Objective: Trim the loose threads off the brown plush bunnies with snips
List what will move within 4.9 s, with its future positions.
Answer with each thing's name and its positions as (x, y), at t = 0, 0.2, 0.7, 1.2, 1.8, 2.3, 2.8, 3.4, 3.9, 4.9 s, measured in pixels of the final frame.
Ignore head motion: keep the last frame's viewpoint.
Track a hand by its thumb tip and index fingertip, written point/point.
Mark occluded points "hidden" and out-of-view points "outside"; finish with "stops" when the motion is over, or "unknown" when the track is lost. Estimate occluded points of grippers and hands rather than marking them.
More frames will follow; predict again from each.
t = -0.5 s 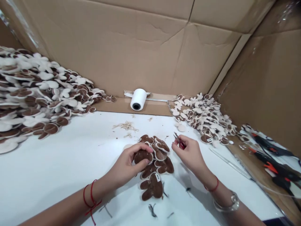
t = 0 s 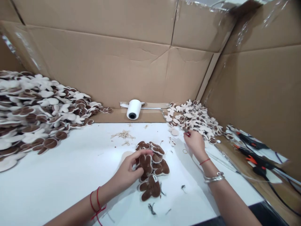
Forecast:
red-handled thread snips: (188, 133) (206, 130) (213, 132) (167, 140) (160, 149) (157, 150) (158, 160) (154, 160) (157, 155) (158, 155)
brown plush bunny: (145, 164) (143, 166) (143, 165) (139, 166) (139, 166) hidden hidden hidden hidden hidden
brown plush bunny with white tag: hidden hidden (205, 135) (154, 148) (147, 156) (146, 156) (147, 161) (152, 169) (152, 164) (151, 163)
cream ribbon bow: hidden hidden hidden (154, 143) (148, 151) (146, 152) (143, 156) (147, 165) (146, 162) hidden
left hand: (140, 170)/(151, 152) (143, 168)/(153, 154) (140, 156)/(145, 153) (143, 169)/(146, 152) (138, 161)/(147, 151) (143, 161)/(144, 149) (143, 160)/(143, 162) (150, 168)/(145, 180) (153, 162)/(157, 178) (126, 138)/(121, 129)
right hand: (183, 135)/(186, 133) (199, 130)/(202, 129) (206, 128)/(208, 127) (156, 145)/(158, 141) (150, 150)/(145, 149) (150, 153)/(145, 154) (141, 176)/(146, 165) (140, 179)/(150, 166) (146, 163)/(152, 162) (150, 155)/(151, 159)

